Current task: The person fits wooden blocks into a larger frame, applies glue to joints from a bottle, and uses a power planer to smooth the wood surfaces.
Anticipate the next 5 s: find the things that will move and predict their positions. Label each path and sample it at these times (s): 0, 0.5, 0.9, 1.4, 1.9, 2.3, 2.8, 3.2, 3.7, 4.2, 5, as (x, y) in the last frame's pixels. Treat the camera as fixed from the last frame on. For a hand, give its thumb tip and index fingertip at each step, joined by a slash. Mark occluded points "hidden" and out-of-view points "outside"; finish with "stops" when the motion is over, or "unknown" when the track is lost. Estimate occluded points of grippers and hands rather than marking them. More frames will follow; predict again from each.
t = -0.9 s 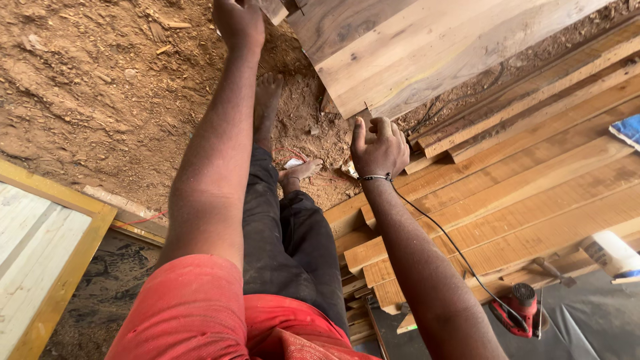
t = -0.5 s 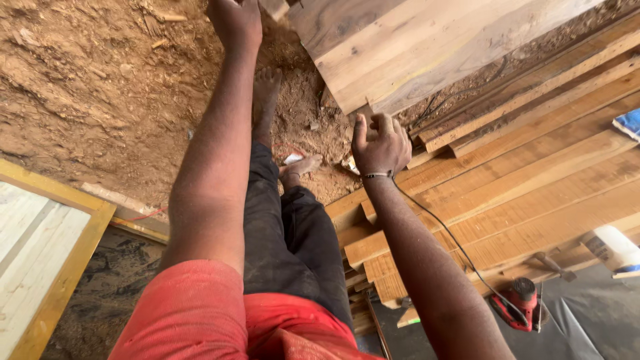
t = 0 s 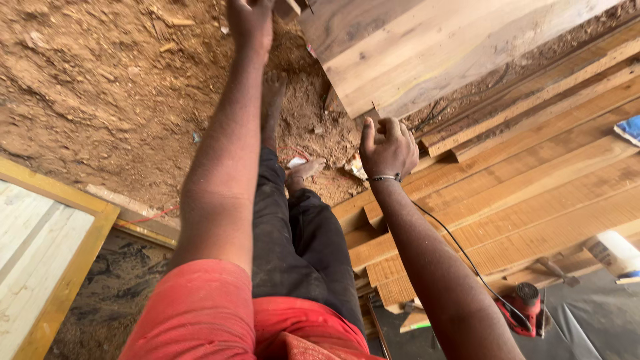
small wooden block: (286, 7) (292, 4) (297, 11) (295, 6) (295, 0) (296, 9) outside outside outside outside (276, 8)
left hand: outside outside outside outside outside outside outside/(272, 9) (291, 53)/(276, 45) outside (270, 4)/(264, 12) (279, 5)/outside

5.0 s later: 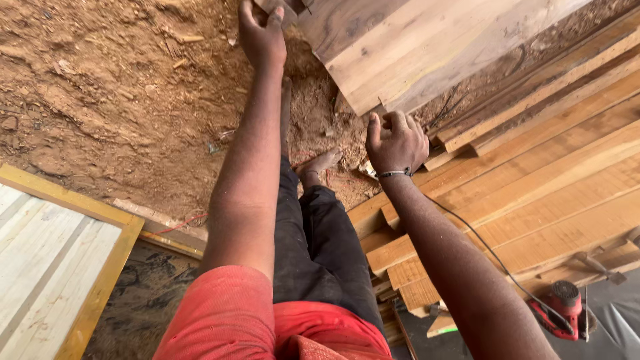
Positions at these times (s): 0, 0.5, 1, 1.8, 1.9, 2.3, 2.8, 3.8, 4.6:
small wooden block: (275, 10) hidden hidden outside outside (271, 113) (316, 146) (408, 211) (562, 347)
left hand: (278, 6)/outside outside outside outside outside (285, 120)/(266, 97) (400, 177)/(383, 144) (418, 228)/(401, 202) outside/(614, 341)
right hand: (375, 113)/(385, 123) (375, 112)/(384, 122) (377, 112)/(385, 123) (378, 114)/(389, 119) (382, 114)/(392, 118) (396, 116)/(407, 105) (575, 238)/(565, 235) outside outside

